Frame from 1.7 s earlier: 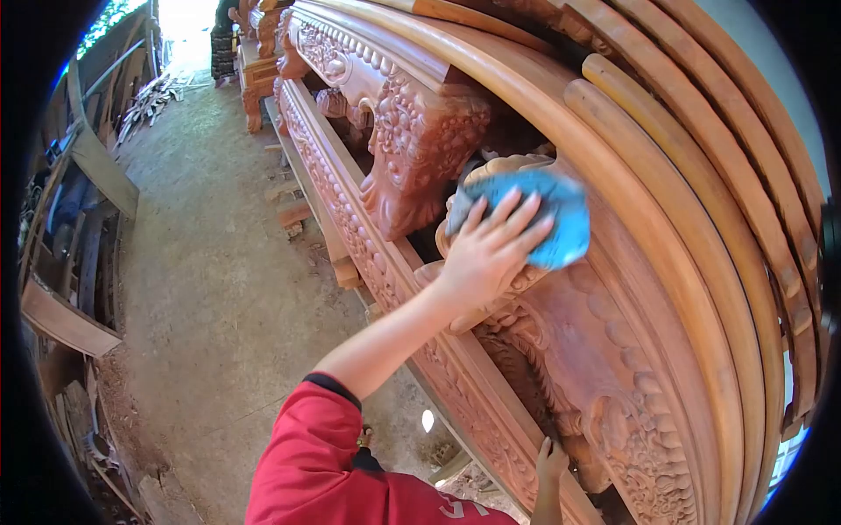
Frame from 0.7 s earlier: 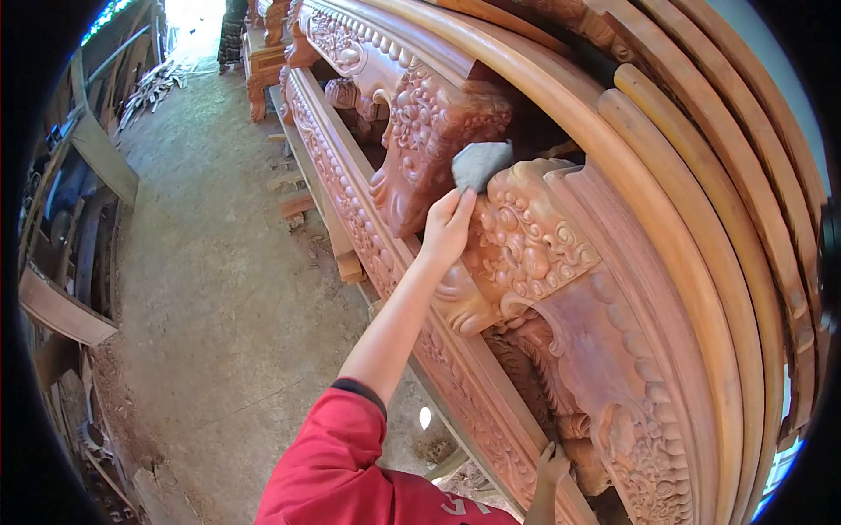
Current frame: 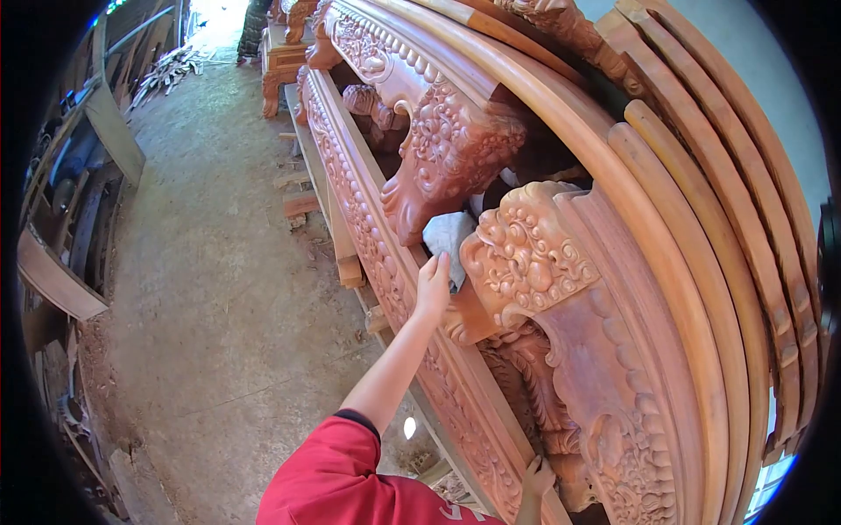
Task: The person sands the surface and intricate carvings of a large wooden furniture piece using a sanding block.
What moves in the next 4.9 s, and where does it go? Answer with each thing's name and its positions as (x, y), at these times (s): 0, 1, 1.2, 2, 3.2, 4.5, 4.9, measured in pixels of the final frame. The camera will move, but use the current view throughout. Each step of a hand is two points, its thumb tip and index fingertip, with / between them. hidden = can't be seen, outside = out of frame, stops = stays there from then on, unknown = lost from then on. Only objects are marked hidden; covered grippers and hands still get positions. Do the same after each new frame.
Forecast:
folded blue and gray sandpaper: (448, 238) (441, 273) (445, 259) (408, 271) (444, 299) (547, 231) (522, 190)
left hand: (448, 251)/(460, 256) (441, 289)/(438, 296) (442, 272)/(438, 276) (404, 285)/(405, 279) (447, 331)/(450, 320) (536, 272)/(554, 243) (514, 240)/(528, 210)

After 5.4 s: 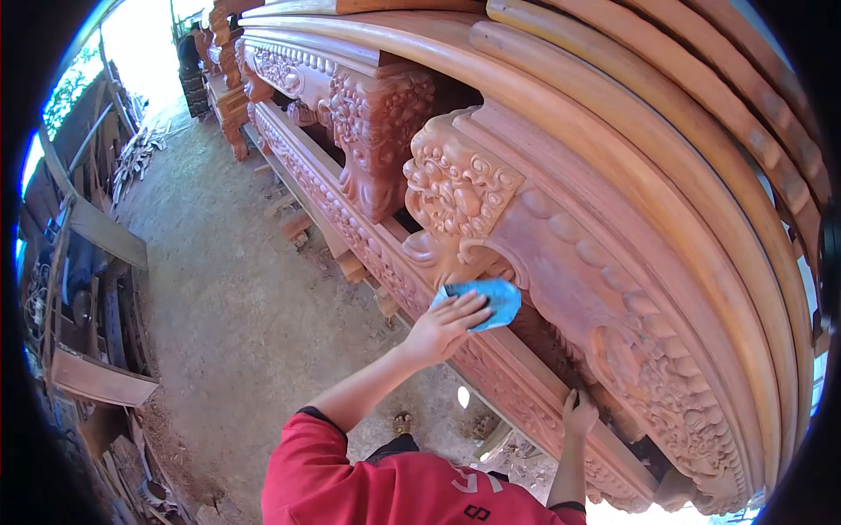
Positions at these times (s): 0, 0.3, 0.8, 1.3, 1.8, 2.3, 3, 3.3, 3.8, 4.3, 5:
folded blue and gray sandpaper: (484, 302) (510, 387) (600, 457) (707, 446) (624, 340) (653, 374) (567, 233) (730, 381) (758, 370) (709, 383) (355, 236)
left hand: (471, 329)/(488, 312) (489, 398)/(474, 398) (489, 447)/(496, 430) (450, 245)/(415, 158) (458, 234)/(426, 156) (456, 238)/(425, 156) (425, 233)/(401, 149) (417, 210)/(408, 154) (391, 180)/(374, 139) (404, 178)/(381, 144) (332, 254)/(350, 238)
right hand: (575, 392)/(578, 393) (522, 420)/(544, 393) (587, 470)/(593, 461) (697, 438)/(699, 434) (579, 331)/(620, 306) (639, 348)/(667, 351) (558, 273)/(563, 230) (717, 347)/(749, 352) (762, 343)/(780, 339) (703, 380)/(722, 374) (343, 244)/(354, 241)

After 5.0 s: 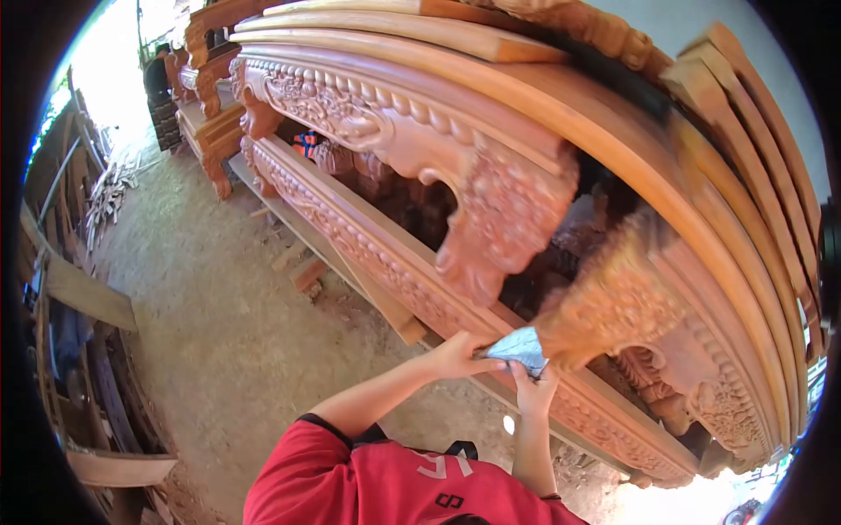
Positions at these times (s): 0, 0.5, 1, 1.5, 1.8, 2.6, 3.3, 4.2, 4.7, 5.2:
folded blue and gray sandpaper: (518, 349) (429, 193) (494, 209) (488, 192) (504, 242) (489, 222) (393, 124) (370, 117) (378, 101) (383, 89)
left hand: (498, 373)/(502, 347) (427, 215)/(439, 181) (493, 225)/(521, 210) (494, 213)/(517, 194) (495, 245)/(524, 238) (483, 227)/(507, 217) (414, 143)/(409, 116) (384, 128)/(376, 101) (397, 114)/(387, 87) (399, 103)/(398, 77)
right hand: (511, 361)/(517, 354) (582, 236)/(598, 223) (643, 248)/(644, 242) (646, 249)/(645, 246) (646, 251)/(645, 246) (646, 254)/(645, 246) (646, 255)/(647, 247) stops

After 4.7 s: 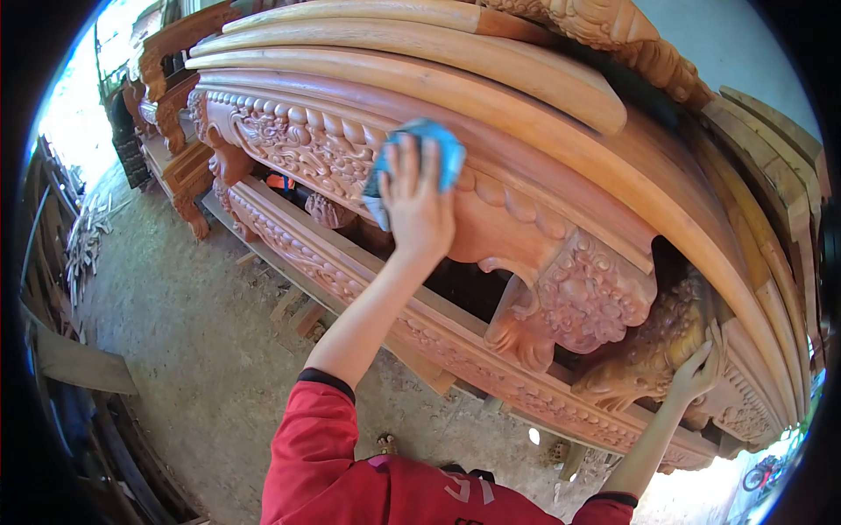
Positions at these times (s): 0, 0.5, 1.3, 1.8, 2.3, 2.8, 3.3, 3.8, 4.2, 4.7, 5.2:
folded blue and gray sandpaper: (418, 164) (429, 149) (510, 211) (527, 200) (533, 255) (493, 276) (375, 188) (377, 219) (455, 322) (423, 306) (369, 350)
left hand: (447, 183)/(431, 143) (453, 170)/(451, 131) (511, 231)/(536, 204) (526, 226)/(546, 197) (517, 271)/(555, 252) (489, 287)/(512, 269) (411, 198)/(385, 170) (406, 234)/(392, 204) (470, 344)/(476, 322) (439, 321)/(438, 301) (383, 362)/(379, 348)

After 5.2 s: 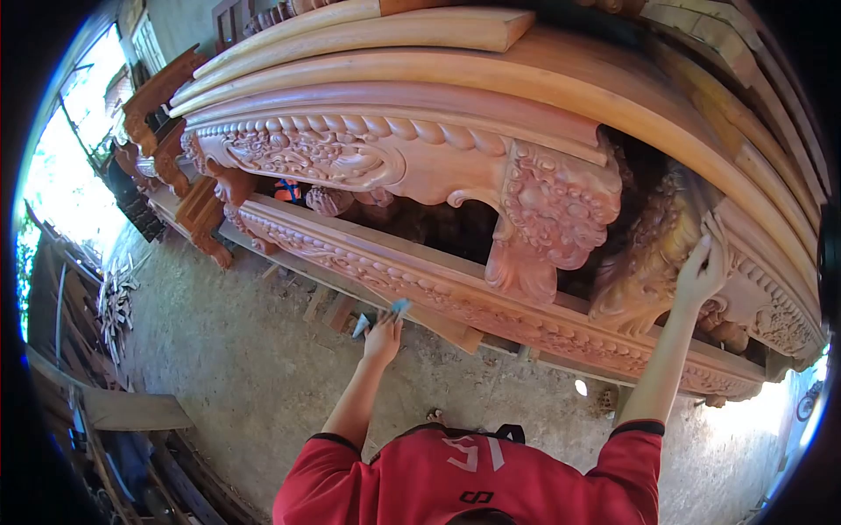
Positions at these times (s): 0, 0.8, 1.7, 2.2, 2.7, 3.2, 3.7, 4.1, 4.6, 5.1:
folded blue and gray sandpaper: (385, 315) (532, 338) (528, 327) (535, 336) (543, 343) (521, 339) (517, 332) (451, 310) (424, 297) (451, 307)
left hand: (399, 322)/(394, 312) (375, 260)/(373, 259) (367, 223)/(360, 224) (368, 223)/(362, 225) (368, 224)/(364, 225) stops
right hand: (710, 236)/(709, 222) (536, 353)/(537, 354) (499, 321)/(520, 327) (510, 327)/(515, 326) (523, 331)/(534, 330) (502, 327)/(515, 330) (496, 320)/(508, 320) (428, 307)/(450, 308) (401, 296)/(422, 293) (421, 299)/(441, 298)

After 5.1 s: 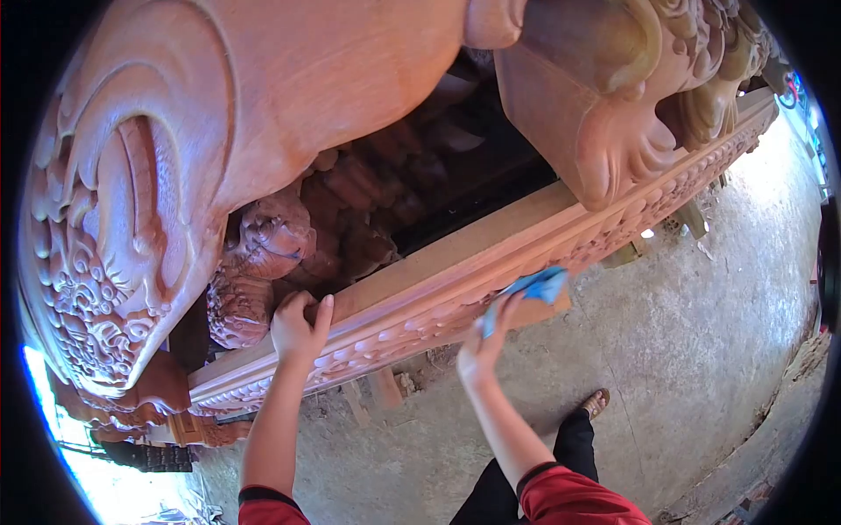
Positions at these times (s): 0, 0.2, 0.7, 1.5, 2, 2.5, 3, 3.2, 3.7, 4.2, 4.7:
folded blue and gray sandpaper: (528, 290) (491, 314) (419, 349) (416, 450) (265, 417) (293, 380) (350, 359) (287, 379) (427, 337) (344, 384) (415, 351)
left hand: (328, 299)/(313, 307) (328, 299)/(313, 307) (325, 298)/(310, 309) (425, 452)/(421, 422) (268, 409)/(250, 405) (312, 370)/(279, 369) (367, 364)/(343, 348) (300, 371)/(275, 363) (438, 343)/(424, 325) (347, 370)/(330, 378) (416, 334)/(396, 343)
right hand: (479, 318)/(505, 291) (443, 345)/(462, 316) (414, 380)/(414, 352) (421, 447)/(404, 439) (424, 240)/(428, 217) (423, 236)/(444, 217) (411, 244)/(425, 227) (416, 240)/(424, 222) (413, 243)/(435, 224) (407, 245)/(430, 228) (407, 248)/(428, 233)

